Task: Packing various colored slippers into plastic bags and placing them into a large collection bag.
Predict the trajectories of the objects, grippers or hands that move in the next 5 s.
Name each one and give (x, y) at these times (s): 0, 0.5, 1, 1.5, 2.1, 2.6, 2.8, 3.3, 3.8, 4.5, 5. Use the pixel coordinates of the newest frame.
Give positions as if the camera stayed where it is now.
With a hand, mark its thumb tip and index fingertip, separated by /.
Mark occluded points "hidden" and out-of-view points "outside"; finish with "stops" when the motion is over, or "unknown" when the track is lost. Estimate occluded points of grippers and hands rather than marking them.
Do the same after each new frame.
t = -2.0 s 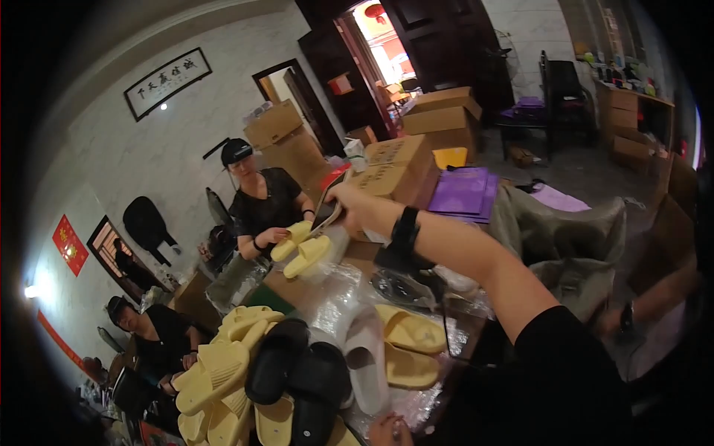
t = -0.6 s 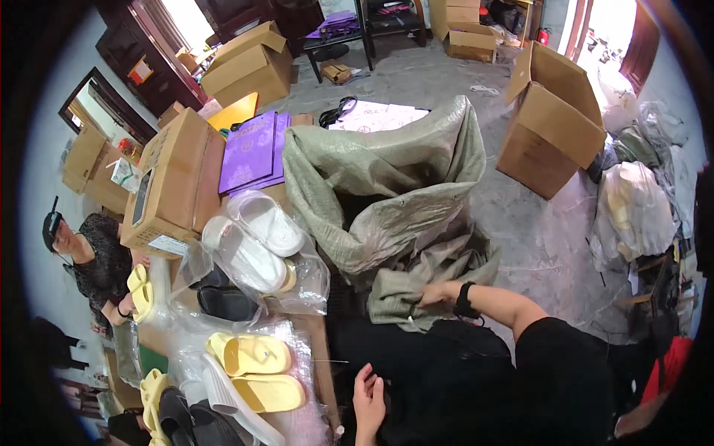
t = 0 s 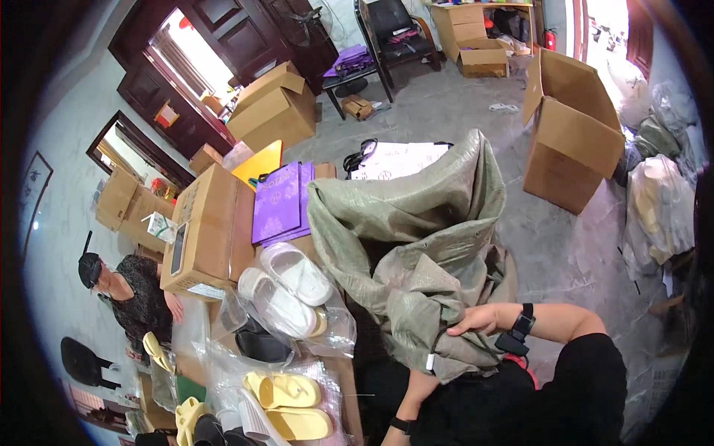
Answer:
smartphone in pink patterned case: (178, 249) (178, 249) (178, 249) (178, 249) (178, 249) (178, 249) (178, 249) (181, 242) (182, 245) (187, 232) (193, 235)
crumpled green woven sack: (435, 312) (470, 326) (416, 327) (398, 328) (392, 337) hidden hidden hidden hidden hidden hidden
large open green woven sack: (407, 217) (407, 217) (407, 217) (407, 217) (399, 228) (259, 289) stops
left hand: (450, 370)/(427, 344) (455, 363)/(450, 342) (416, 372)/(399, 342) (399, 364)/(393, 361) (396, 357)/(379, 350) (417, 365)/(409, 356) (382, 385)/(377, 381) (371, 405)/(372, 404) (364, 408)/(364, 408) unknown
right hand: (447, 334)/(433, 330) (489, 344)/(466, 318) (434, 357)/(419, 341) (402, 340)/(397, 330) (442, 274)/(433, 244) (309, 258)/(309, 248) (229, 246)/(224, 237) (181, 264)/(183, 241) (189, 264)/(184, 249) (196, 246)/(192, 211) (203, 245)/(193, 213)

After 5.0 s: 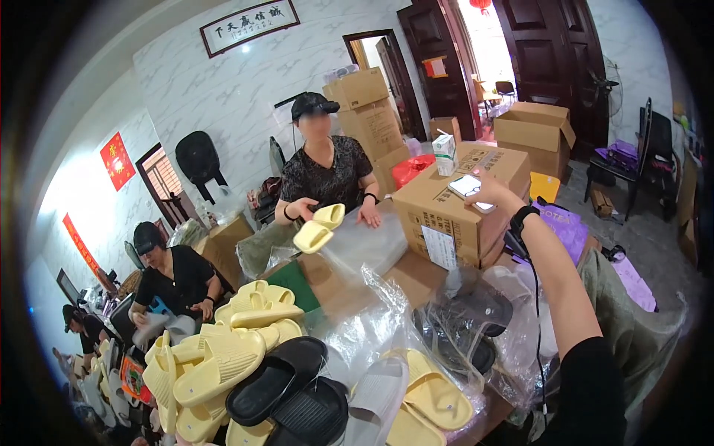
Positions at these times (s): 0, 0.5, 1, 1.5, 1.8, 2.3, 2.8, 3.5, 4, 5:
right hand: (468, 205)/(476, 171) (467, 201)/(475, 165) (469, 207)/(479, 167) (383, 232)/(382, 206) (357, 258)/(349, 236) (488, 215)/(479, 194) (502, 183)/(500, 175) (493, 203)/(486, 193) (495, 181)/(490, 179) (522, 233)/(513, 220)

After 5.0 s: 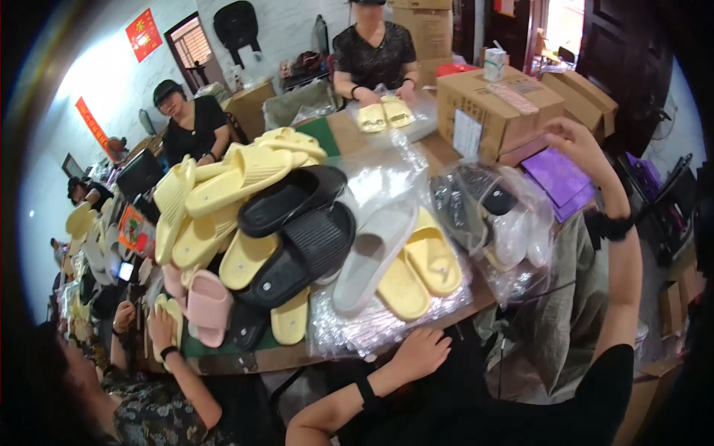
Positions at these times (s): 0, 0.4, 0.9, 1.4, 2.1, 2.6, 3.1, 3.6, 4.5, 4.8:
large open green woven sack: (569, 301) (569, 301) (569, 301) (569, 301) (572, 362) (599, 286) (607, 312) (592, 316) (586, 324) (597, 316)
bagged pair of black slippers: (471, 203) (470, 205) (487, 211) (506, 221) (617, 278) (579, 353) (559, 330) hidden hidden hidden
bagged pair of white slippers: (522, 232) (522, 232) (522, 232) (530, 263) (663, 350) hidden hidden hidden hidden hidden
bagged pair of yellow slippers: hidden hidden hidden hidden (504, 224) (504, 224) (504, 224) (504, 224) (577, 269) (582, 335)
left hand: (443, 351)/(444, 341) (441, 353)/(449, 337) (454, 377)/(460, 368) (533, 356)/(544, 344) (545, 337)/(553, 334) (515, 344)/(516, 338) (516, 340)/(527, 340) (509, 342)/(516, 336) (508, 337)/(509, 336) (514, 339)/(516, 336)
right hand: (548, 136)/(543, 126) (519, 180)/(502, 162) (524, 260)/(507, 233) (543, 215)/(543, 205) (662, 322)/(665, 313) (616, 377)/(615, 371) (582, 327)/(591, 317) (556, 370)/(562, 370) (639, 249)/(639, 248) (622, 308)/(624, 309)

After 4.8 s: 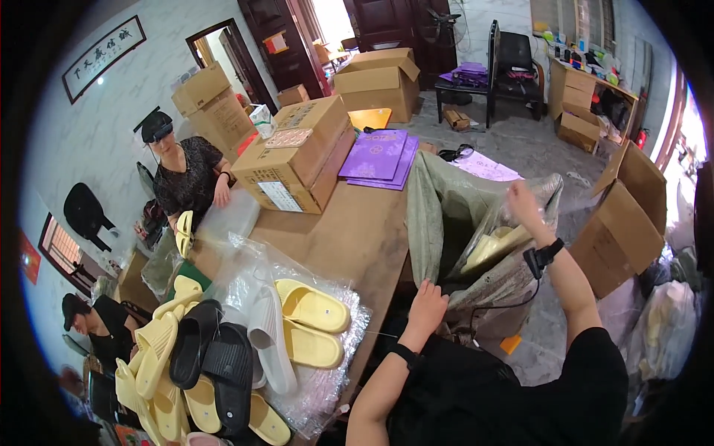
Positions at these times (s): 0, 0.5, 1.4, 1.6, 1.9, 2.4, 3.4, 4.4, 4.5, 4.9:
large open green woven sack: (480, 229) (455, 244) stops
left hand: (441, 304)/(442, 300) (403, 359)/(395, 339) (350, 419)/(319, 411) stops
right hand: (508, 192)/(512, 191) (407, 355)/(397, 348) (384, 381)/(375, 377) (381, 385)/(371, 380) (380, 387)/(370, 382) (378, 377)/(368, 372) (363, 370)/(351, 363) (352, 264)/(353, 261) (357, 260)/(357, 256) (354, 238)/(353, 230)

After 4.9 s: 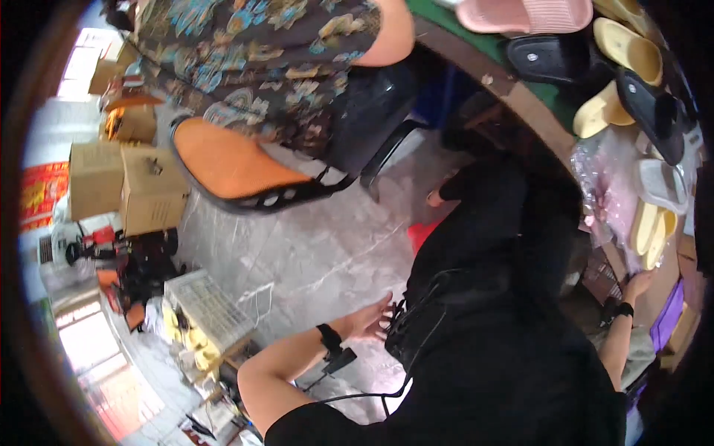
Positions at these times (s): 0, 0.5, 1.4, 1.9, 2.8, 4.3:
left hand: (390, 293)/(402, 313) (369, 222)/(374, 220) (487, 214)/(490, 211) (495, 210)/(499, 208) (490, 201)/(493, 199) (512, 197)/(512, 196)

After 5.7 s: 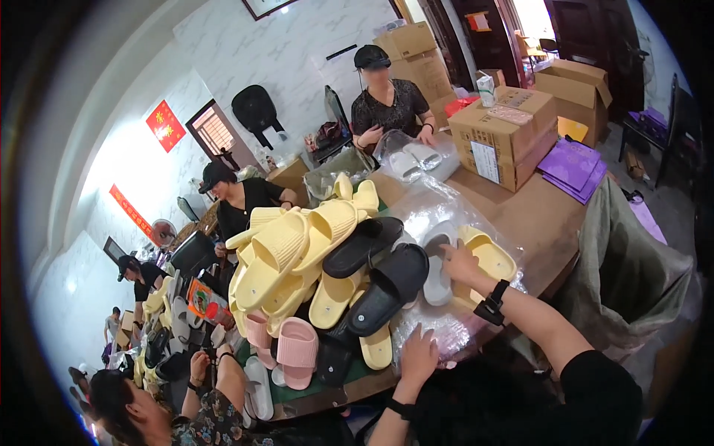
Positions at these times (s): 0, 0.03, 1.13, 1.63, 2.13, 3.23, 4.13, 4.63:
light gray slipper: (440, 264) (440, 263) (501, 174) (527, 225) (522, 211) (485, 225) (485, 225) hidden
light gray slipper: (415, 232) (415, 232) (435, 178) (463, 255) stops
pair of black slippers: (377, 271) (377, 271) (382, 254) (380, 262) (400, 265) (375, 269) (383, 287) (366, 251)
pair of yellow slippers: (485, 263) (485, 263) (496, 220) (522, 253) (522, 253) (526, 253) (503, 188) (378, 195)
clear plastic bag: (441, 210) (441, 208) (451, 165) (475, 192) (475, 192) (475, 192) (475, 192) hidden
left hand: (433, 342)/(426, 324) (431, 340)/(425, 322) (390, 315)/(375, 304) (409, 308)/(388, 307) (428, 316)/(399, 301) (393, 313)/(376, 312) (378, 337)/(379, 323) (350, 318)/(356, 306)
right hand: (443, 261)/(441, 246) (446, 259)/(442, 245) (515, 167)/(496, 147) (542, 217)/(530, 202) (533, 236)/(532, 214) (530, 258)/(541, 233) (508, 182)/(500, 180) (372, 189)/(376, 185)

